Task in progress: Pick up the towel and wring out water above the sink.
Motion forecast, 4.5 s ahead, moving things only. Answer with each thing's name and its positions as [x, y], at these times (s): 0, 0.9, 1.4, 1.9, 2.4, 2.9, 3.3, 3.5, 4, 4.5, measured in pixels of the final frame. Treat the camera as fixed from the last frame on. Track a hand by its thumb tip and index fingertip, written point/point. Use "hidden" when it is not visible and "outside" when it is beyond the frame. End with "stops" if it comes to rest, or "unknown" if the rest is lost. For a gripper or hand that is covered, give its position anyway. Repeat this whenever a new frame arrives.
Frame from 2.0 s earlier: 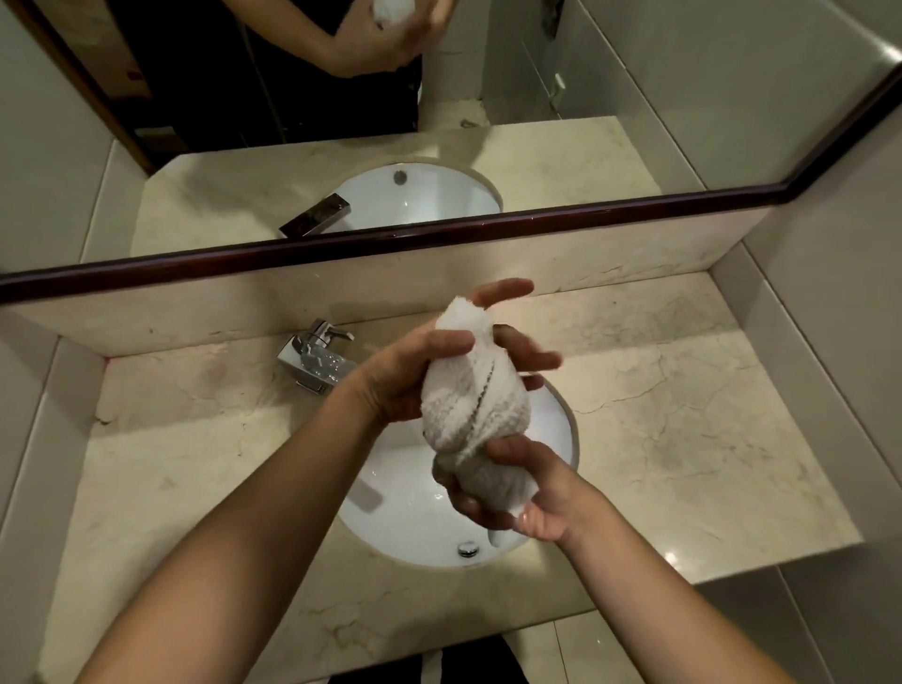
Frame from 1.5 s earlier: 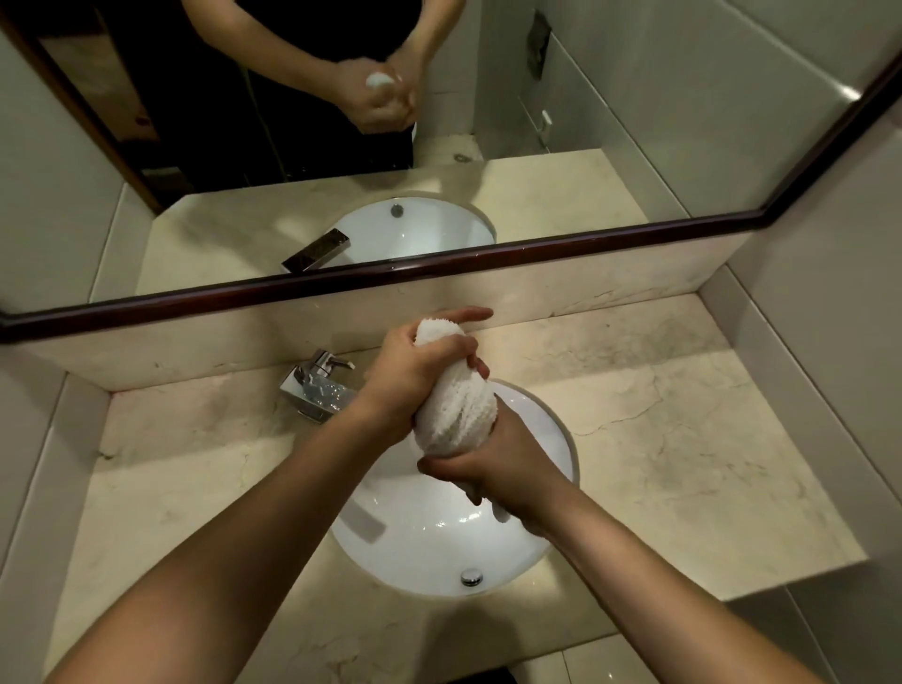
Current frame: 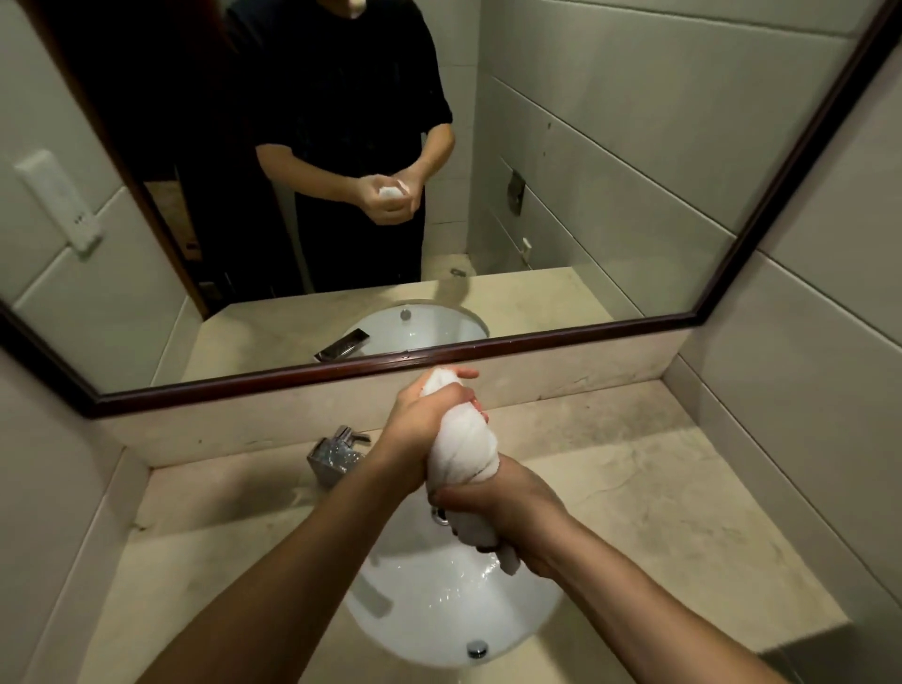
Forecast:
white towel with dark red emblem: [464, 457] [469, 448] [471, 438] [464, 451] [454, 468] [460, 464] [467, 477] [469, 487] [461, 495] [464, 465]
left hand: [469, 397]/[477, 382] [455, 371]/[473, 360] [480, 372]/[484, 363] [456, 396]/[477, 389] [463, 413]/[471, 414] [479, 397]/[510, 364] [484, 426]/[493, 402] [475, 433]/[491, 409] [458, 447]/[462, 421] [450, 439]/[434, 433]
right hand: [435, 503]/[441, 485] [457, 484]/[447, 498] [453, 484]/[449, 460] [429, 489]/[440, 476] [413, 497]/[428, 490] [455, 488]/[413, 495] [439, 525]/[442, 510] [440, 529]/[449, 505] [433, 527]/[444, 513] [462, 516]/[475, 475]

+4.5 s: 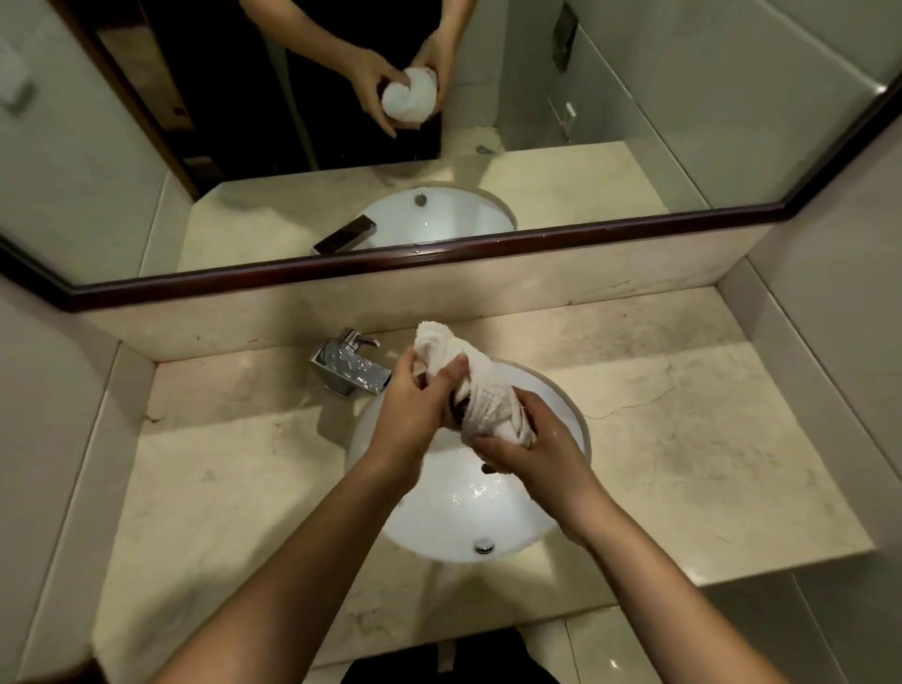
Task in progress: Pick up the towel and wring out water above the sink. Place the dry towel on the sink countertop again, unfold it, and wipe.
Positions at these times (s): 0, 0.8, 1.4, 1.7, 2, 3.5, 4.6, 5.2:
white towel with dark red emblem: [478, 386] [391, 402] [375, 435] [430, 451] [566, 458] [713, 449] [664, 321] [708, 410]
left hand: [462, 357]/[444, 347] [340, 379]/[343, 365] [320, 435]/[315, 414] [334, 510]/[387, 430] [460, 510]/[482, 433] [691, 459]/[688, 421] [649, 327]/[639, 304] [688, 414]/[684, 384]
right hand: [473, 444]/[490, 398] [435, 393]/[438, 404] [452, 432]/[462, 387] [495, 460]/[493, 373] [668, 415]/[642, 391] [742, 434]/[786, 425] [689, 308]/[699, 288] [738, 399]/[747, 379]

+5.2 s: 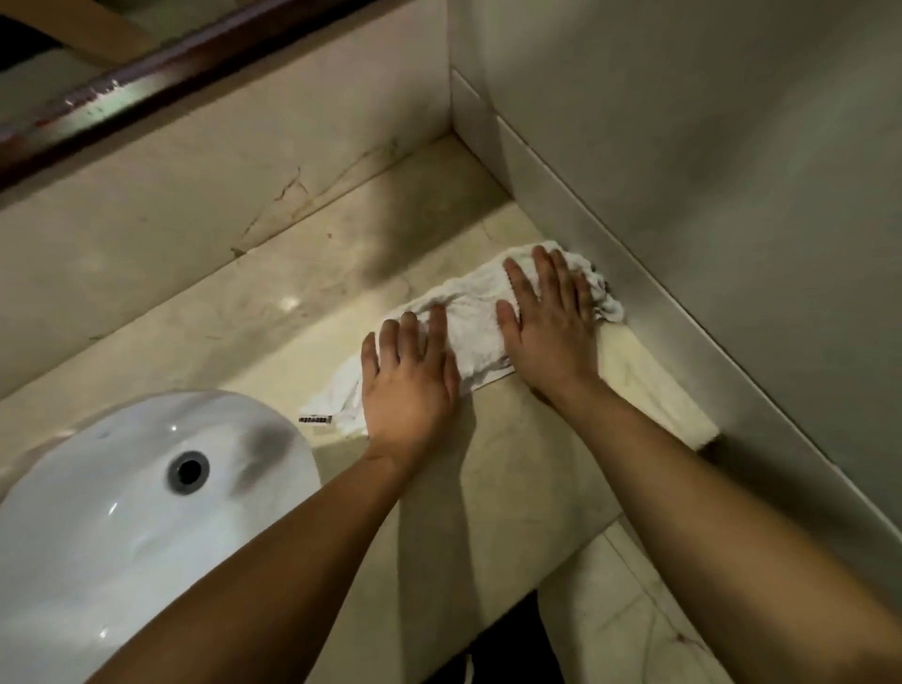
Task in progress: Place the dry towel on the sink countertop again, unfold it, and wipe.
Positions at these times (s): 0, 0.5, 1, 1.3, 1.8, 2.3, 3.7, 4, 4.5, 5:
white towel with dark red emblem: [474, 334] [547, 476] [490, 353] [499, 356] [488, 476] [343, 634] outside outside outside outside
left hand: [444, 355]/[429, 311] [520, 504]/[504, 449] [460, 362]/[451, 317] [470, 360]/[449, 329] [462, 497]/[437, 451] [317, 668]/[291, 615] outside outside outside outside
right hand: [505, 302]/[515, 262] [593, 437]/[609, 387] [531, 330]/[557, 292] [538, 332]/[533, 285] [516, 439]/[511, 387] [384, 594]/[385, 524] outside outside outside outside

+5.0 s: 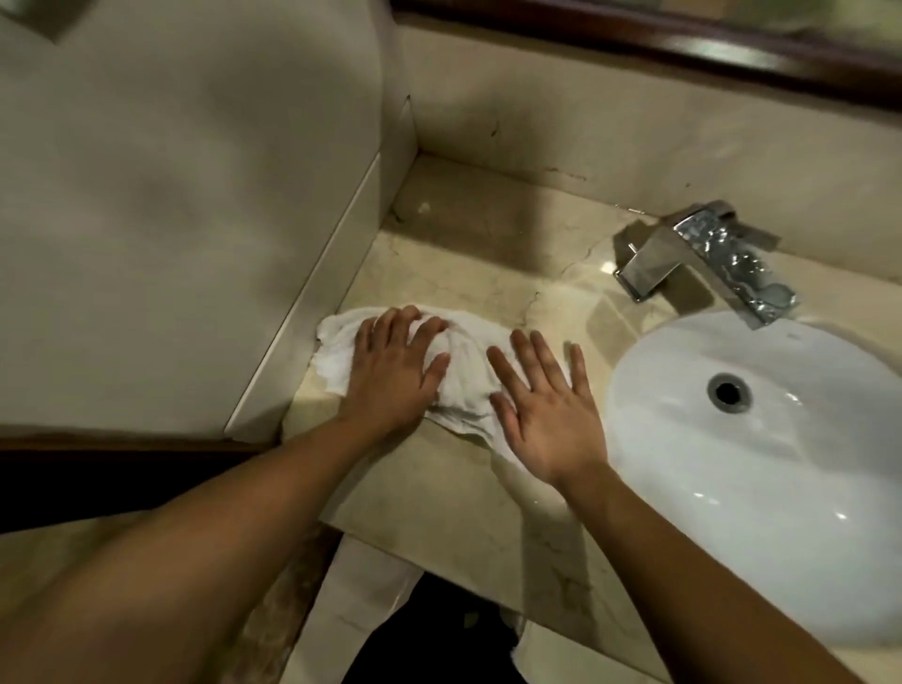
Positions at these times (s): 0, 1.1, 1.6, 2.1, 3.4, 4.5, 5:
white towel with dark red emblem: [464, 375] [506, 228] [512, 217] [503, 239] [555, 511] outside [843, 288]
left hand: [440, 354]/[435, 322] [491, 198]/[471, 175] [500, 192]/[470, 175] [494, 221]/[469, 198] [544, 518]/[527, 463] [893, 308]/[875, 266] [803, 287]/[783, 257]
right hand: [500, 392]/[500, 347] [531, 231]/[549, 199] [544, 200]/[604, 194] [524, 244]/[555, 226] [586, 562]/[624, 545] outside outside

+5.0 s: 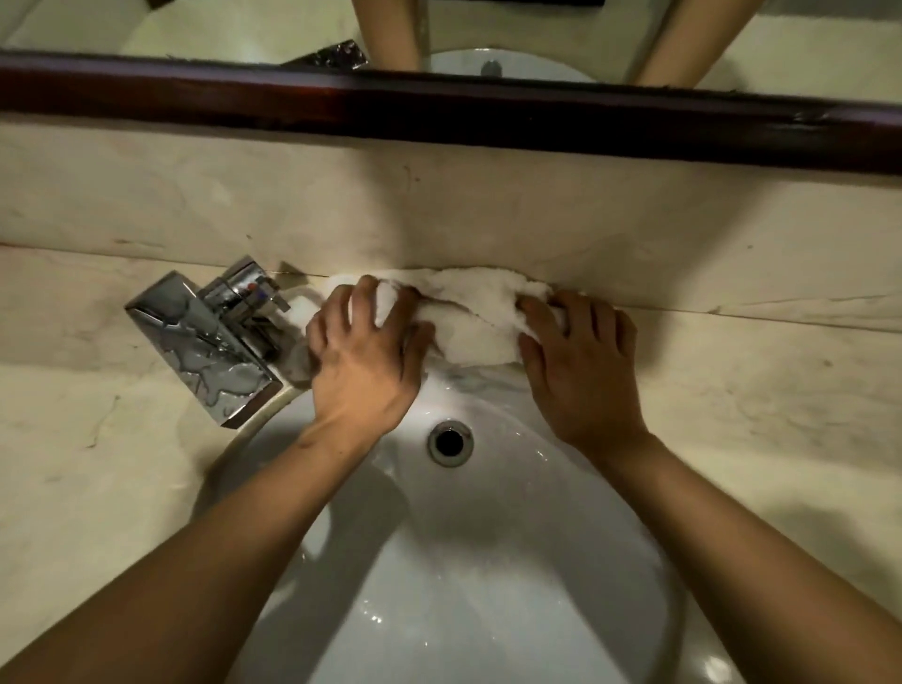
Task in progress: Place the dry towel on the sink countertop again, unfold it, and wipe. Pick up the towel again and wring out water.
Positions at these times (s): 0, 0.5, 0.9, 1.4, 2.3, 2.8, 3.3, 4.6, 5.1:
white towel with dark red emblem: [465, 317] [561, 336] [444, 323] [705, 354] [900, 643] outside outside hidden hidden
left hand: [418, 327]/[404, 294] [525, 340]/[518, 309] [398, 332]/[389, 299] [676, 366]/[657, 321] [865, 673]/[851, 589] outside outside unknown
right hand: [531, 333]/[534, 299] [647, 351]/[670, 326] [501, 335]/[527, 312] [800, 366]/[813, 343] outside outside outside unknown

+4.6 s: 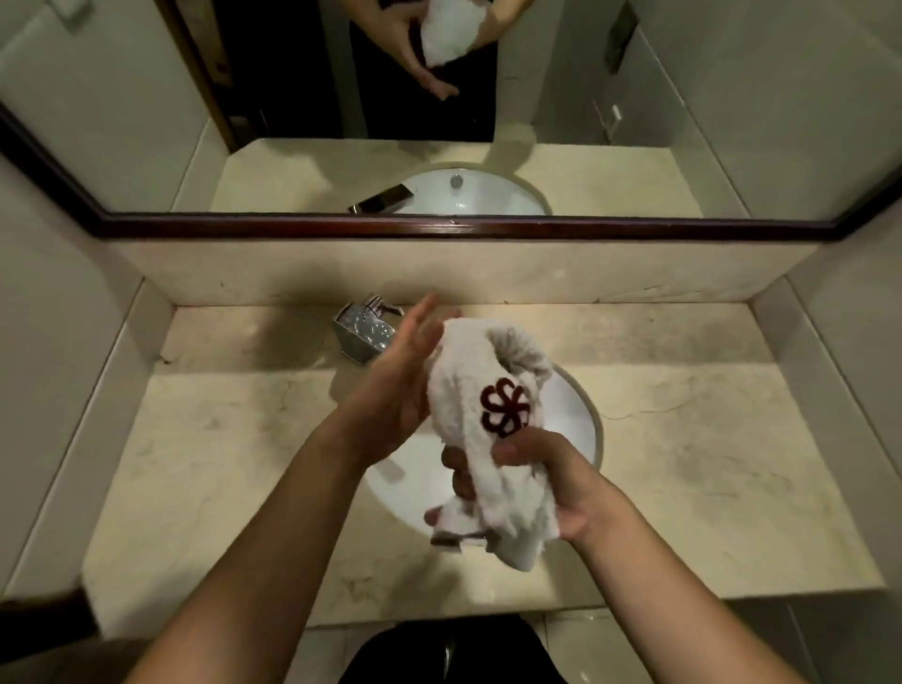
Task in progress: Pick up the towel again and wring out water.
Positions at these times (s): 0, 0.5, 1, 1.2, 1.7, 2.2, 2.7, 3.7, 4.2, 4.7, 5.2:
white towel with dark red emblem: [490, 430] [513, 398] [550, 388] [549, 394] [569, 381] [540, 381] [526, 379] [532, 385] [521, 376] [547, 386] [534, 386]
left hand: [452, 320]/[454, 302] [519, 319]/[523, 304] [567, 333]/[559, 327] [577, 330]/[559, 323] [589, 309]/[610, 265] [568, 329]/[543, 310] [546, 318]/[521, 307] [531, 333]/[543, 306] [541, 322]/[540, 299] [537, 317]/[590, 257] [556, 331]/[570, 286]
right hand: [467, 459]/[446, 448] [541, 424]/[480, 430] [504, 407]/[534, 375] [515, 424]/[519, 395] [562, 381]/[523, 401] [509, 428]/[513, 378] [497, 414]/[509, 388] [507, 423]/[512, 405] [490, 405]/[502, 390] [539, 401]/[488, 432] [502, 435]/[508, 407]

